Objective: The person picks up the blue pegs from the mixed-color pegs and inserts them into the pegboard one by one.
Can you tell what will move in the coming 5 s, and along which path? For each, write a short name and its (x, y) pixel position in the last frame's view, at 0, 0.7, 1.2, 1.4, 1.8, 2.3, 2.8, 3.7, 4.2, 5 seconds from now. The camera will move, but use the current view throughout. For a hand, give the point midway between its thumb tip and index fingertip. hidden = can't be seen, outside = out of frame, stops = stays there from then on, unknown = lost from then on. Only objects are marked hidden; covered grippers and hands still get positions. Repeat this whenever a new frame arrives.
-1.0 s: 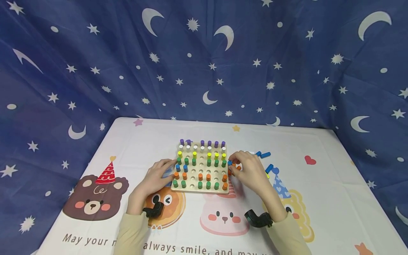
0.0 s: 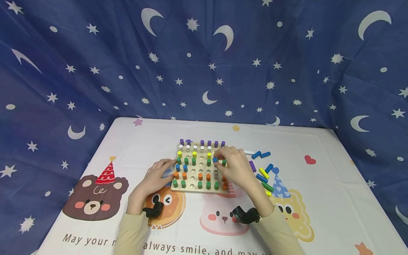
blue wooden peg: (215, 160) (205, 161) (200, 163) (199, 163) (196, 166) (194, 166) stops
right hand: (214, 162) (204, 162) (199, 164) (198, 165) (195, 166) (193, 167) (193, 167) (192, 168) (194, 167) (207, 167)

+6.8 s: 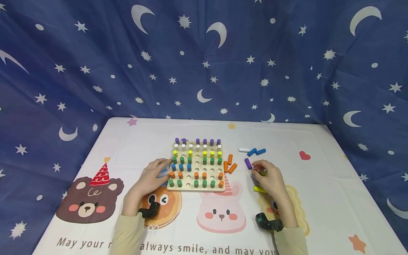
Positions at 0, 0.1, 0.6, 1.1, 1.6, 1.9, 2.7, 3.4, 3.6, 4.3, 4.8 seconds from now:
blue wooden peg: hidden hidden (256, 173) (256, 173) (256, 172) (255, 171) (249, 170) (242, 171) (240, 171) (234, 167) (226, 164)
right hand: (251, 169) (252, 169) (254, 171) (253, 172) (253, 173) (253, 172) (248, 171) (241, 172) (239, 172) (233, 168) (226, 164)

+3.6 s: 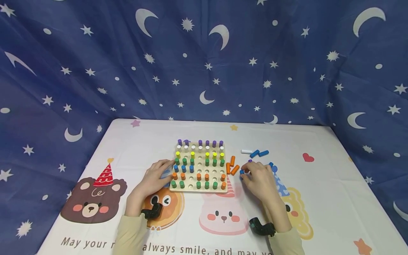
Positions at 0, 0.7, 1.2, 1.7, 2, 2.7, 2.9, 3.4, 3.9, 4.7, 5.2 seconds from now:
blue wooden peg: (242, 172) (237, 169) (229, 165) (217, 163) (212, 162) (204, 164) (202, 165) (200, 166) stops
right hand: (241, 173) (236, 170) (228, 166) (216, 164) (211, 163) (203, 165) (201, 166) (199, 166) stops

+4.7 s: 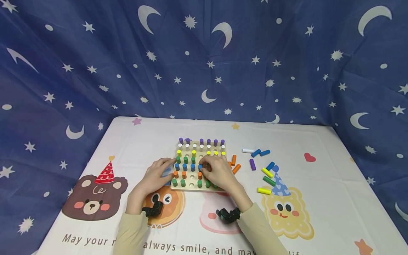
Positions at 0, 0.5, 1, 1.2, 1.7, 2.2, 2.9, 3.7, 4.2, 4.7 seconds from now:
right hand: (199, 167) (200, 167) (202, 167) (205, 167) (217, 165) (237, 163) (258, 159) (263, 154) stops

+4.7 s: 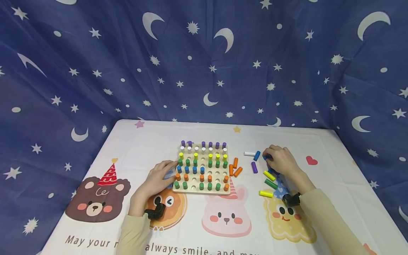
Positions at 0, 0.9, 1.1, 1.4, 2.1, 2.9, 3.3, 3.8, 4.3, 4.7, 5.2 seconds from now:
blue wooden peg: (265, 157) (265, 157) (266, 157) (265, 158) (257, 158) (249, 159) (244, 161) (237, 161) (231, 163) (225, 164) (217, 165)
right hand: (264, 158) (265, 158) (264, 158) (264, 159) (259, 158) (249, 160) (243, 161) (236, 162) (230, 163) (224, 164) (216, 166)

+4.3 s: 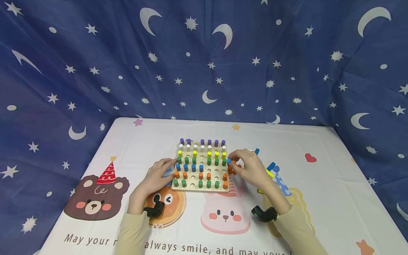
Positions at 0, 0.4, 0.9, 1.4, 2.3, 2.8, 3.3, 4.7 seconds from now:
blue wooden peg: (229, 161) (224, 162) (216, 164) (212, 165) (209, 168) stops
right hand: (229, 161) (223, 162) (215, 164) (211, 166) (209, 168) (209, 168) (213, 166) (253, 167)

